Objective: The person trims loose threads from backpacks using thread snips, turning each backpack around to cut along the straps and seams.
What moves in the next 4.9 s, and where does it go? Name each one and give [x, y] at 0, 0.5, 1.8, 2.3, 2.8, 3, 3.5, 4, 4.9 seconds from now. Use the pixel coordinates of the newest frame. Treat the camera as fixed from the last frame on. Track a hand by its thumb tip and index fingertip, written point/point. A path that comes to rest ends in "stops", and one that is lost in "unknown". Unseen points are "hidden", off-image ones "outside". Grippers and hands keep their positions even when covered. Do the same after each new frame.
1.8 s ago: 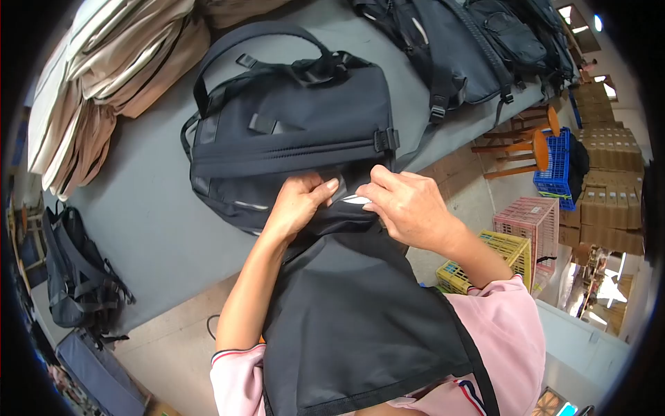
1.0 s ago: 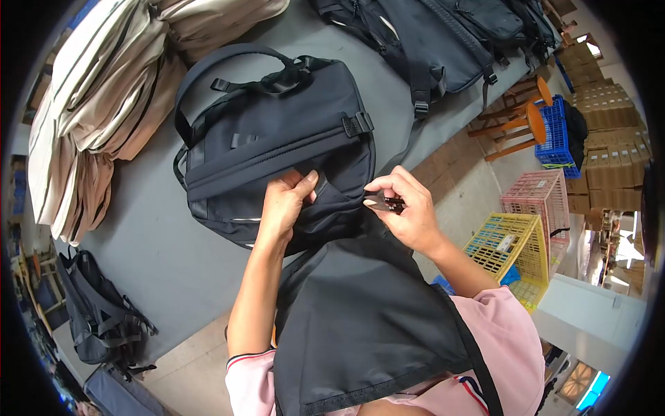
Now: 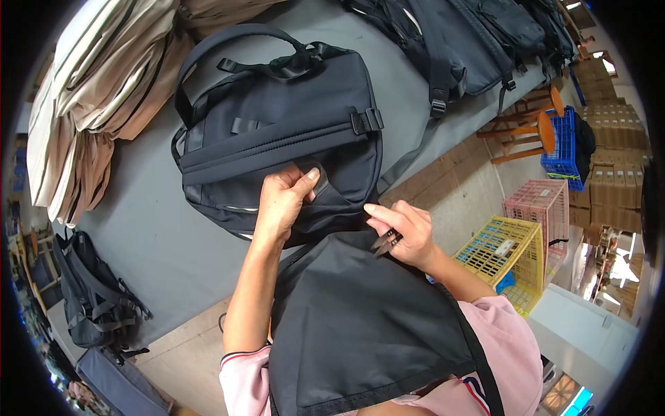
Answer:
black backpack: [281, 140] [273, 145] [254, 156] [254, 158] stops
black thread snips: [388, 241] [356, 231] [358, 218] [334, 213] [328, 213] [339, 198] [309, 211] [335, 195] [324, 215]
left hand: [319, 168]/[312, 187] [314, 179]/[306, 198] [308, 224]/[305, 227] [310, 226]/[304, 232] [307, 226]/[304, 229] [305, 224]/[301, 229] stops
right hand: [370, 221]/[367, 206] [361, 212]/[355, 210] [322, 227]/[340, 207] [352, 218]/[333, 201] [352, 215]/[327, 203] [339, 214]/[322, 196] [316, 224]/[314, 210] [343, 209]/[334, 191] [343, 216]/[337, 207]

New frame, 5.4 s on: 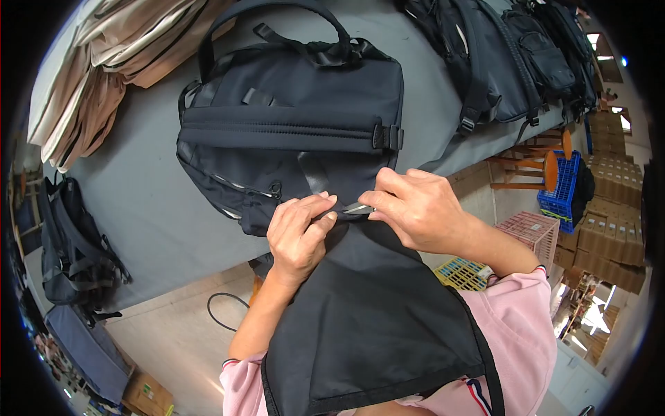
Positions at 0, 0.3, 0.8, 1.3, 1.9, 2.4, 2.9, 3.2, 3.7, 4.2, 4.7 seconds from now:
black backpack: [291, 131] [290, 122] [265, 123] [236, 131] [201, 141] [222, 153] [230, 146] [233, 146] [236, 140] [239, 140] [243, 139]
black thread snips: [363, 208] [363, 202] [396, 118] [386, 106] [371, 89] [372, 118] [354, 108] [350, 113] [356, 113] [378, 108] [389, 122]
left hand: [328, 212]/[329, 217] [318, 210]/[322, 209] [271, 256]/[287, 244] [332, 92]/[327, 81] [324, 84]/[309, 73] [308, 86]/[303, 94] [307, 84]/[302, 93] [313, 84]/[308, 93] [316, 83]/[311, 90] [318, 88]/[310, 95] [322, 91]/[314, 96]
right hand: [376, 217]/[368, 201] [370, 209]/[366, 193] [376, 115]/[385, 109] [339, 118]/[350, 100] [323, 128]/[316, 94] [357, 123]/[361, 97] [361, 117]/[349, 96] [366, 119]/[353, 104] [372, 121]/[357, 103] [357, 117]/[353, 96] [369, 137]/[374, 129]

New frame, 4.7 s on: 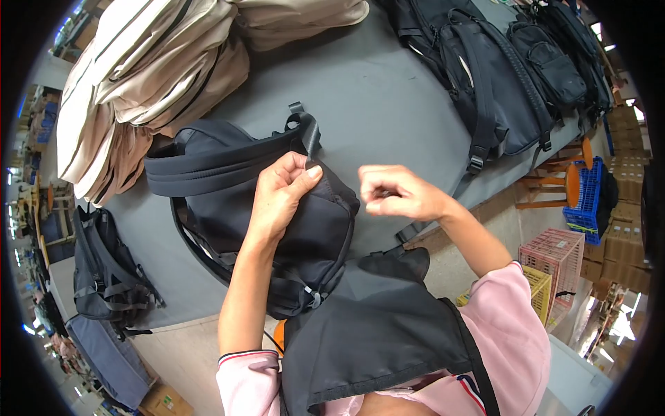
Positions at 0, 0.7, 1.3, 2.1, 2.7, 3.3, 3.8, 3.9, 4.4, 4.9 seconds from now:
black backpack: [258, 214] [261, 213] [252, 230] [244, 244] [240, 243] [226, 249] [225, 252] [226, 252] [229, 247] [232, 244]
black thread snips: [382, 191] [358, 197] [354, 238] [290, 187] [301, 210] [280, 142] [287, 208] [295, 207] [312, 232] [302, 245]
left hand: [321, 168]/[315, 172] [328, 165]/[324, 167] [259, 207]/[276, 205] [292, 248]/[315, 251] [340, 245]/[330, 240] [294, 248]/[267, 215] [309, 262]/[274, 257] [304, 267]/[278, 256] [296, 268]/[282, 244] [300, 270]/[285, 246]
right hand: [365, 207]/[370, 199] [368, 205]/[367, 190] [331, 246]/[336, 237] [281, 195]/[275, 190] [299, 224]/[297, 214] [250, 163]/[270, 172] [266, 219]/[275, 217] [273, 215]/[278, 224] [313, 240]/[301, 216] [326, 244]/[308, 232]

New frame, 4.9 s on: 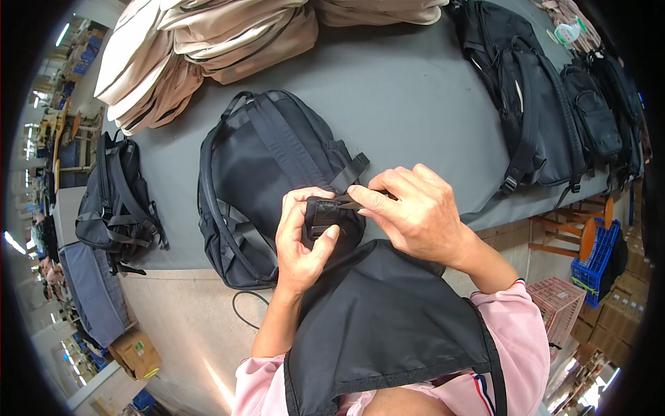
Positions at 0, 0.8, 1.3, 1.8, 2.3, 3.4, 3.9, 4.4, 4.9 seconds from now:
black thread snips: [348, 204] [351, 213] [374, 206] [387, 213] [367, 218] [374, 206] [369, 195] [390, 206] [375, 204]
left hand: [336, 230]/[327, 203] [328, 243]/[329, 211] [334, 237]/[332, 207] [351, 232]/[339, 205] [356, 233]/[345, 208] [353, 232]/[341, 202] [364, 229]/[347, 205] stops
right hand: [371, 209]/[359, 191] [356, 223]/[346, 204] [371, 215]/[375, 195] [372, 217]/[375, 193] [378, 210]/[369, 203] [377, 215]/[378, 194] [378, 202]/[372, 189] [383, 210]/[390, 190] [379, 214]/[380, 192]

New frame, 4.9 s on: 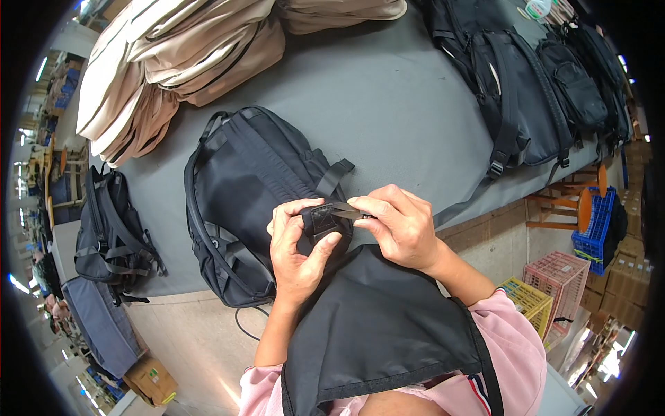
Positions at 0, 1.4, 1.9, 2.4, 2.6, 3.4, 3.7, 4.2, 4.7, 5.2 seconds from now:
black backpack: [260, 204] [257, 203] [250, 206] [253, 212] [255, 211] [246, 210] [256, 212] [251, 207] stops
black thread snips: [353, 211] [357, 214] [367, 208] [362, 223] [345, 234] [329, 213] [340, 196] [343, 212] [333, 213] [334, 215]
left hand: [341, 235]/[323, 216] [346, 241]/[323, 217] [320, 239]/[300, 236] [310, 240]/[312, 234] [314, 243]/[317, 234] [336, 271]/[330, 255] [342, 261]/[313, 252] [316, 245]/[308, 220] stops
right hand: [359, 220]/[356, 199] [356, 218]/[358, 203] [351, 215]/[354, 196] [343, 228]/[344, 214] [340, 234]/[335, 222] [306, 239]/[298, 200] [317, 207]/[302, 208] [338, 222]/[335, 201] [342, 217]/[330, 201] [339, 219]/[329, 203]

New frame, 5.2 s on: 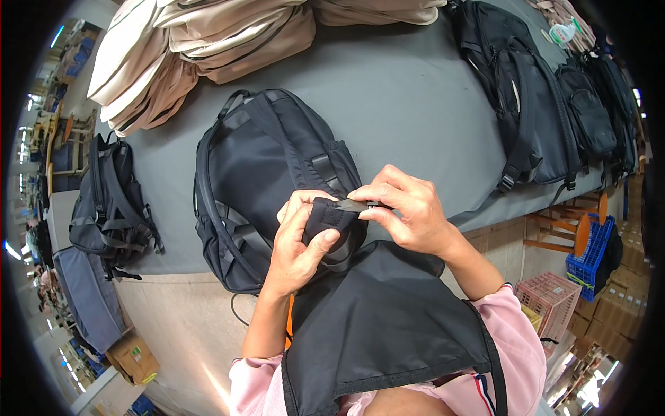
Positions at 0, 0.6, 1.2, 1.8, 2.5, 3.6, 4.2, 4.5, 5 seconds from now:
black thread snips: [362, 206] [391, 184] [329, 174] [357, 154] [345, 199] [377, 172] [366, 191] [375, 191] [388, 189]
left hand: [344, 235]/[331, 206] [299, 228]/[290, 204] [294, 242]/[278, 242] [330, 197]/[324, 194] [331, 211]/[327, 205] [344, 202]/[342, 169] [341, 193]/[338, 163] [340, 193]/[337, 164] [312, 184]/[308, 162]
right hand: [365, 211]/[358, 194] [370, 190]/[368, 181] [324, 182]/[321, 163] [336, 167]/[340, 157] [359, 202]/[353, 187] [358, 175]/[356, 169] [369, 199]/[372, 182] [369, 197]/[373, 181] [373, 191]/[377, 178]

